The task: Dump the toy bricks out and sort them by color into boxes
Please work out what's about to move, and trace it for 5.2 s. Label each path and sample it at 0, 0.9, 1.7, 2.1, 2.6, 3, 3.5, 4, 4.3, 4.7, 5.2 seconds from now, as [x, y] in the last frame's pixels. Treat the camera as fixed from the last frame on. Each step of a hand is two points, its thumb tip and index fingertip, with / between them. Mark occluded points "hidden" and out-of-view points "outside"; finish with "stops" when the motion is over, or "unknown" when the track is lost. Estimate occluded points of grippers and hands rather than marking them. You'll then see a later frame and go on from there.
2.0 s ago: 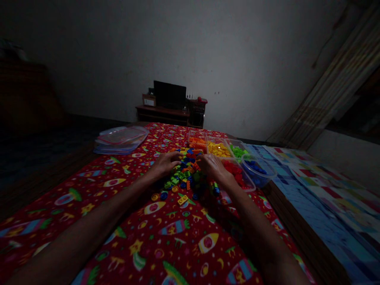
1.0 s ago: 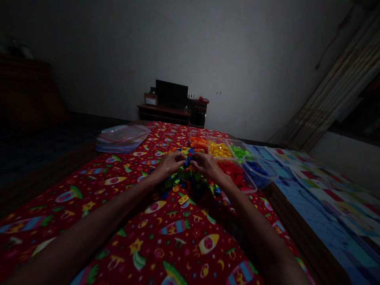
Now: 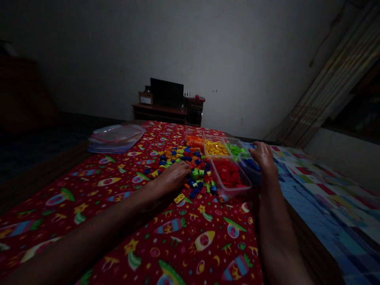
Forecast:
blue toy brick: hidden hidden hidden hidden [188, 159] [197, 154] hidden hidden hidden hidden hidden
bunch of green toy bricks: hidden hidden hidden hidden hidden hidden hidden hidden [186, 169] [186, 164] [188, 160]
left hand: [186, 178]/[188, 179] [187, 184]/[186, 184] [191, 162]/[188, 169] [187, 181]/[187, 181] [188, 163]/[186, 166] [190, 158]/[189, 167] [193, 186]/[197, 185] unknown
right hand: [251, 149]/[251, 144] [222, 146]/[220, 145] [192, 166]/[188, 166] [201, 156]/[200, 160] [194, 163]/[191, 165] [201, 156]/[196, 156] [248, 148]/[246, 144] [206, 163]/[204, 164] [198, 178]/[196, 176] [191, 170]/[191, 164] [192, 162]/[189, 151]

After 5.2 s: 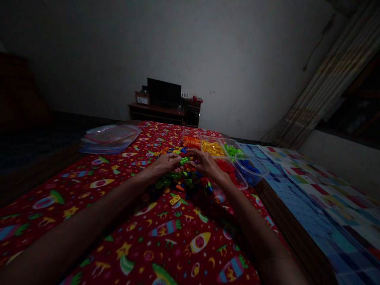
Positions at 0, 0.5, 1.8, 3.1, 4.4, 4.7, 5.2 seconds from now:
bunch of green toy bricks: [184, 161] [185, 162] [182, 161] [237, 143] hidden hidden hidden
left hand: [185, 158]/[182, 161] [185, 155]/[180, 167] [183, 160]/[178, 163] [175, 157]/[173, 161] [168, 166]/[169, 167] [166, 172]/[171, 170] [168, 172]/[177, 171]
right hand: [189, 163]/[185, 152] [187, 160]/[193, 170] [188, 172]/[194, 175] [235, 140]/[236, 137] [180, 179]/[179, 171] [179, 181]/[180, 168] [185, 168]/[186, 171]

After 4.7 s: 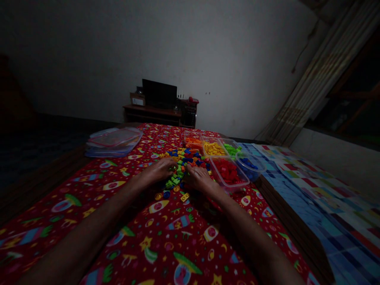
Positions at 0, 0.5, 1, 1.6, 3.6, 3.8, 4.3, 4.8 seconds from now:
small green toy bricks: hidden hidden [180, 166] [183, 164] [224, 142] hidden hidden hidden
left hand: [173, 172]/[177, 170] [175, 172]/[183, 170] [175, 172]/[180, 171] [182, 166]/[181, 166] [165, 159]/[168, 161] [164, 159]/[166, 159] [172, 169]/[176, 168] [174, 167]/[180, 163]
right hand: [186, 179]/[186, 168] [192, 168]/[192, 170] [191, 174]/[186, 170] [185, 171]/[182, 169] [225, 139]/[223, 138] [218, 139]/[209, 137] [182, 176]/[182, 174] [187, 171]/[184, 167]

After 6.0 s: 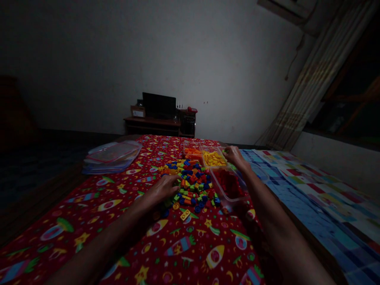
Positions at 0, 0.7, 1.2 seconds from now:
right hand: [225, 154]/[223, 155] [194, 183]/[191, 186] [195, 189]/[189, 183]

